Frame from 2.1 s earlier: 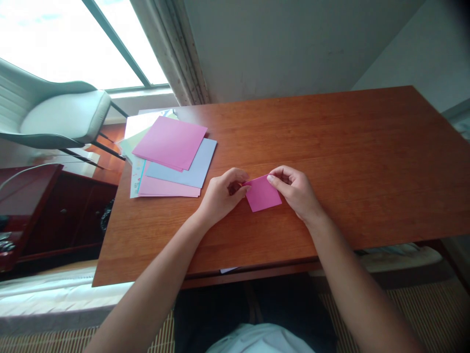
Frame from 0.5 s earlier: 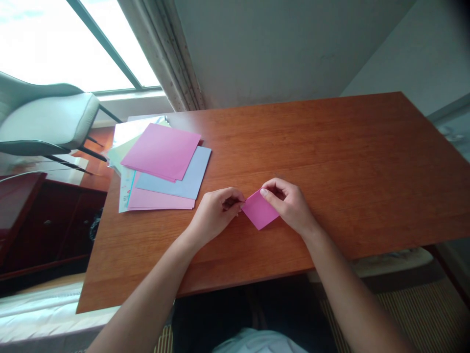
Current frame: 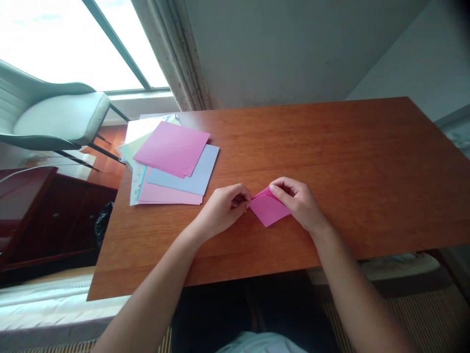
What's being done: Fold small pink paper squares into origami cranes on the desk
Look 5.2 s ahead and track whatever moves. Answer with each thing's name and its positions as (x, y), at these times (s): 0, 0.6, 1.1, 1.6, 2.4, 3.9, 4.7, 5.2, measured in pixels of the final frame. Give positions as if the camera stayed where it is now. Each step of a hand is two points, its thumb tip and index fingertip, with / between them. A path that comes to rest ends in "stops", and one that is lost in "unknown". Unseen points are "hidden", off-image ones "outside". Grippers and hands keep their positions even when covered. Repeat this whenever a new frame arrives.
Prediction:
folded pink paper: (269, 207) (273, 205) (264, 214) (264, 210) (264, 210) (260, 214) stops
left hand: (247, 206)/(250, 205) (258, 206)/(260, 210) (248, 207)/(257, 205) (246, 217)/(252, 209) (246, 216)/(252, 201) stops
right hand: (271, 187)/(269, 194) (274, 187)/(273, 191) (277, 186)/(276, 190) (282, 191)/(280, 193) (276, 199)/(278, 195) (282, 222)/(269, 220) stops

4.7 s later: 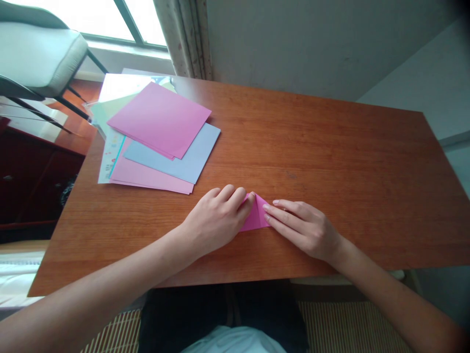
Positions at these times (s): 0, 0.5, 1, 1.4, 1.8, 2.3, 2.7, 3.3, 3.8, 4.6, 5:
left hand: (245, 212)/(249, 199) (243, 213)/(251, 196) (244, 212)/(251, 197) (247, 228)/(255, 218) (252, 233)/(257, 219) (253, 233)/(258, 215) (253, 236)/(256, 218) (253, 238)/(257, 215) (253, 238)/(257, 215) stops
right hand: (279, 225)/(265, 223) (279, 225)/(265, 223) (279, 225)/(267, 222) (278, 225)/(267, 221) (279, 225)/(267, 221) (279, 204)/(275, 198) (259, 193)/(266, 195) (257, 191)/(270, 195) (261, 193)/(270, 196) (286, 214)/(298, 216) (292, 223)/(307, 226)

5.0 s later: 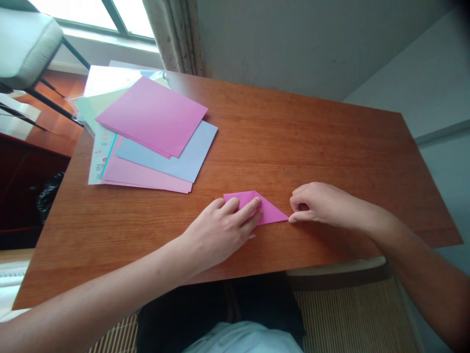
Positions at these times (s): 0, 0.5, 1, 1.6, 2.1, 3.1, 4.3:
folded pink paper: (264, 210) (262, 211) (263, 204) (253, 203) (255, 214) (257, 208) (250, 211)
left hand: (252, 230)/(257, 214) (251, 226)/(256, 215) (250, 214)/(254, 217) (247, 208)/(250, 206) (241, 212)/(255, 199) (236, 210)/(248, 196) (235, 209)/(244, 198)
right hand: (290, 218)/(304, 220) (276, 215)/(285, 220) (297, 224)/(302, 226) (251, 243)/(256, 226) (271, 202)/(274, 185) (275, 197)/(275, 190) (272, 225)/(258, 223)

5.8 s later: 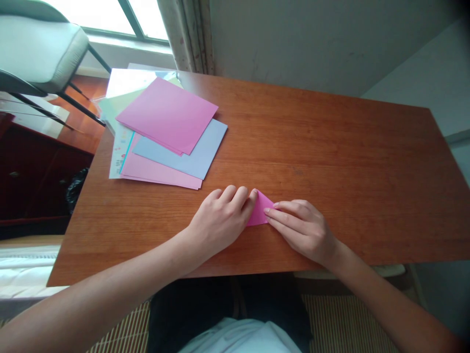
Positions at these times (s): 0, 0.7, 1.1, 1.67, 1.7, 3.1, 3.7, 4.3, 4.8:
left hand: (243, 208)/(254, 193) (242, 208)/(255, 193) (249, 217)/(257, 206) (249, 221)/(254, 216) (249, 221)/(253, 216) (247, 220)/(257, 212) stops
right hand: (277, 224)/(267, 222) (276, 225)/(264, 221) (277, 227)/(263, 221) (277, 227)/(263, 222) (277, 227)/(263, 222) (263, 188)/(265, 191) stops

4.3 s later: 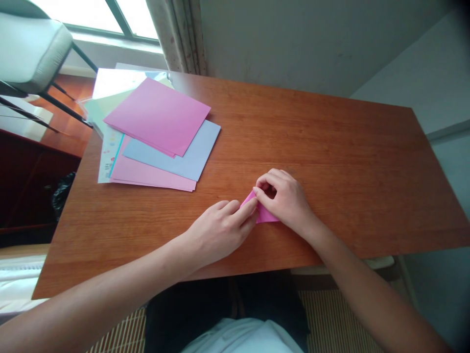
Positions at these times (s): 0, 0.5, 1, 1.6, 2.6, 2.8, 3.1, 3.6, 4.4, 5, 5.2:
right hand: (258, 189)/(261, 193) (258, 188)/(260, 192) (272, 205)/(265, 203) (278, 224)/(262, 221) (276, 223)/(267, 220) (276, 223)/(266, 220) (277, 223)/(266, 219) (263, 192)/(264, 196) (260, 193)/(264, 197) (263, 196)/(274, 198) (275, 204)/(286, 206)

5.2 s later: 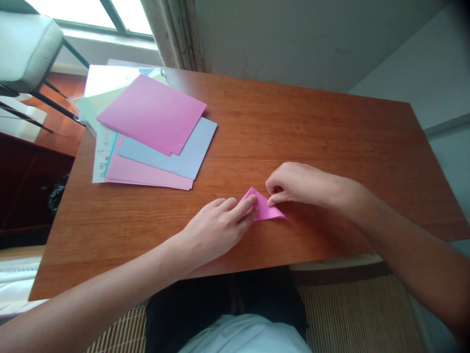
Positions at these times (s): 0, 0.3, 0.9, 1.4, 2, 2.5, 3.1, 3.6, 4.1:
folded pink paper: (261, 207) (261, 207) (261, 205) (263, 205) (264, 191) (249, 182) (246, 181) (249, 179) (252, 178)
left hand: (238, 219)/(251, 210) (239, 219)/(253, 209) (244, 215)/(254, 208) (244, 212)/(258, 202) (264, 220)/(269, 173) (255, 209)/(252, 165) (253, 201)/(254, 169) (252, 197)/(252, 165) (255, 202)/(252, 165)
right hand: (273, 202)/(283, 203) (287, 217)/(303, 218) (280, 210)/(286, 212) (282, 205)/(281, 203) (278, 174)/(272, 176) (269, 175)/(271, 154) (246, 206)/(250, 178) (258, 198)/(253, 179) (253, 195)/(249, 178)

